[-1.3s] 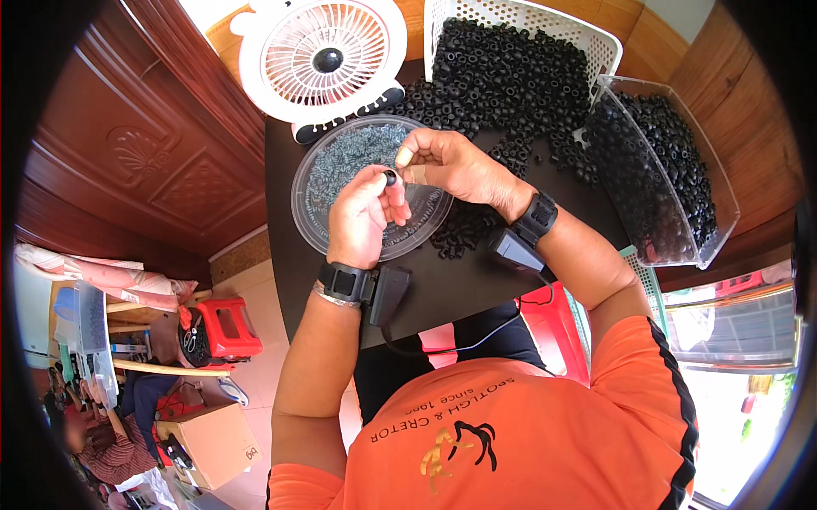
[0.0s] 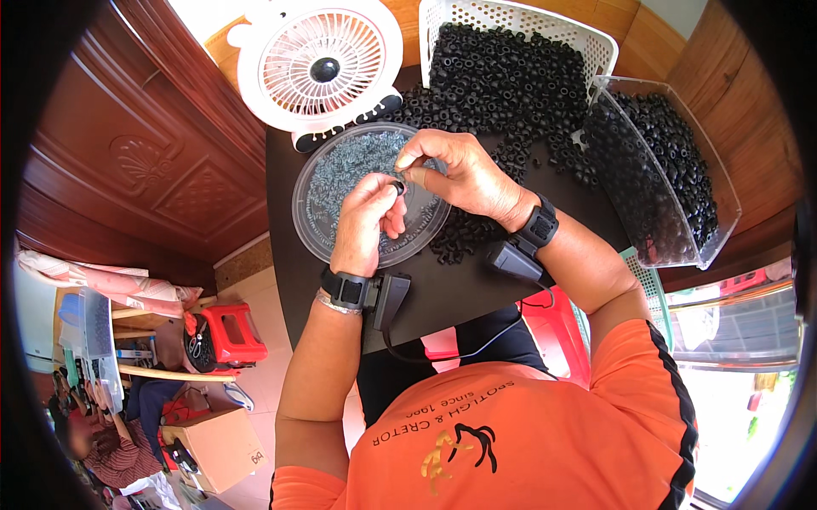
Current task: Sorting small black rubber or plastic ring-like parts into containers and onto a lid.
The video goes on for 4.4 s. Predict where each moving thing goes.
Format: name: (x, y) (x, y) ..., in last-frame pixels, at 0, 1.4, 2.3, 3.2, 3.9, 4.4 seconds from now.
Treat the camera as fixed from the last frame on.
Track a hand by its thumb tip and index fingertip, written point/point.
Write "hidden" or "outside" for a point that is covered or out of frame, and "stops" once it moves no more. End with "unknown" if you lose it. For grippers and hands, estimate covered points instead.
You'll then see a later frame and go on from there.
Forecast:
small black plastic cap: (398, 187) (386, 185) (373, 181) (396, 188) (403, 191) (395, 187)
left hand: (390, 184)/(401, 190) (371, 184)/(391, 180) (360, 180)/(376, 183) (381, 185)/(400, 189) (390, 188)/(408, 191) (384, 185)/(400, 188)
right hand: (412, 173)/(408, 164) (392, 196)/(392, 175) (485, 130)/(482, 125) (417, 167)/(410, 157) (408, 175)/(399, 166) (415, 162)/(405, 160)

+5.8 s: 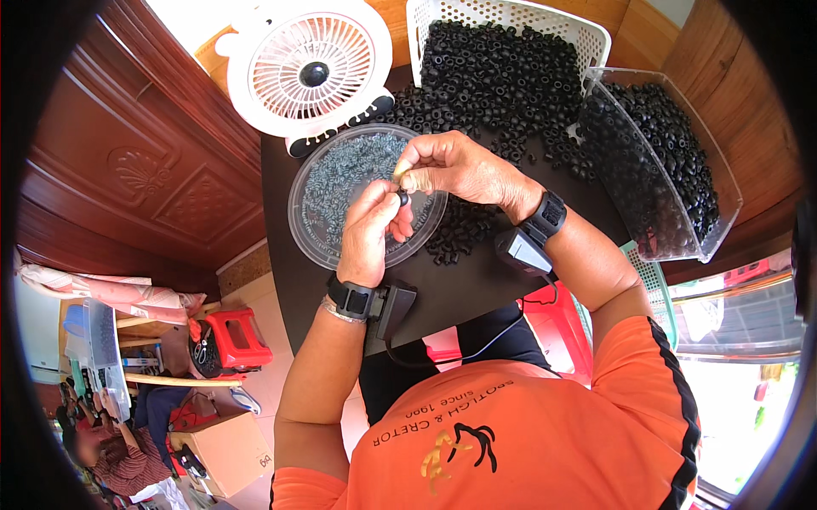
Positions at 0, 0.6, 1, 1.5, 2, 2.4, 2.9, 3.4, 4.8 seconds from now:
left hand: (391, 193)/(405, 196) (373, 187)/(392, 185) (373, 186)/(395, 191) (373, 190)/(403, 189) (372, 191)/(401, 191) (370, 188)/(398, 186) (375, 192)/(410, 208) (371, 191)/(398, 183) (379, 193)/(400, 216)
right hand: (403, 181)/(401, 184) (391, 208)/(392, 180) (392, 213)/(388, 183) (394, 201)/(397, 170) (392, 211)/(394, 183) (392, 214)/(387, 183) (394, 208)/(390, 182) (393, 209)/(384, 182) (395, 211)/(393, 190)

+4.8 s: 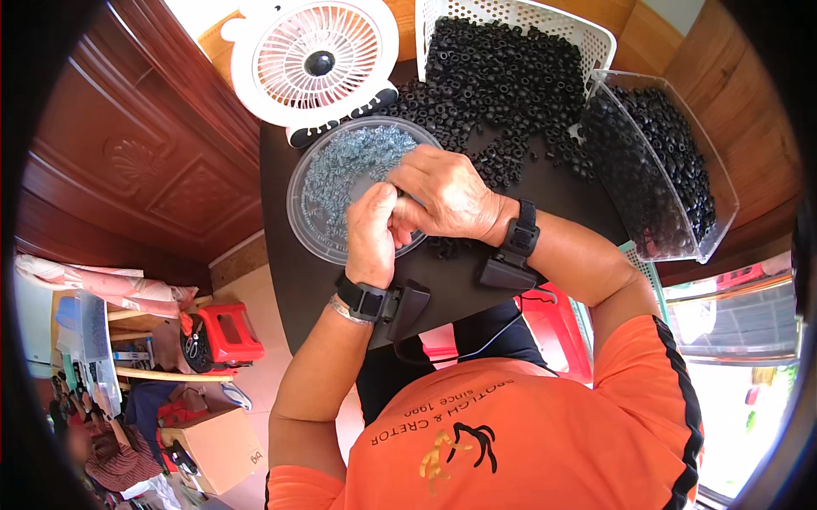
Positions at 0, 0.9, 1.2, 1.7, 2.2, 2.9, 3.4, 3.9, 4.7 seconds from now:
small black plastic cap: hidden hidden hidden hidden (409, 158) (394, 187) (397, 187) (337, 176) (390, 183)
left hand: (383, 184)/(404, 209) (376, 180)/(398, 190) unknown
right hand: (399, 203)/(398, 181) (602, 57)/(615, 48) (485, 95)/(484, 92) (470, 129)/(467, 119) (419, 169)/(406, 141) (403, 199)/(390, 174) (401, 198)/(403, 174) (417, 172)/(412, 164) (402, 166)/(397, 164)

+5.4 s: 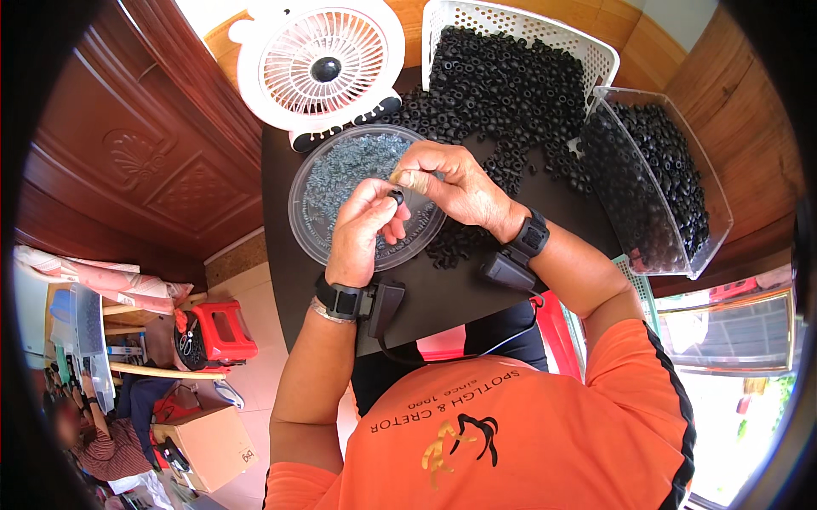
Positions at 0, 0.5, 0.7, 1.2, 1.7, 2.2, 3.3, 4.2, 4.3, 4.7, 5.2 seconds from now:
small black ring: hidden hidden hidden hidden hidden (431, 146) (401, 182) (385, 186) stops
left hand: (390, 196)/(398, 197) (374, 193)/(389, 191) (374, 192)/(391, 188) (376, 192)/(390, 194) (391, 198)/(402, 194) (394, 198)/(405, 198) (389, 197)/(401, 198) (374, 195)/(395, 190) stops
right hand: (401, 181)/(400, 183) (397, 198)/(391, 185) (394, 207)/(387, 185) (478, 130)/(480, 128) (481, 137)/(482, 130) (435, 140)/(432, 146) (408, 178)/(393, 176) (395, 210)/(388, 180) (395, 212)/(388, 180) (393, 220)/(385, 188) (397, 211)/(386, 180)

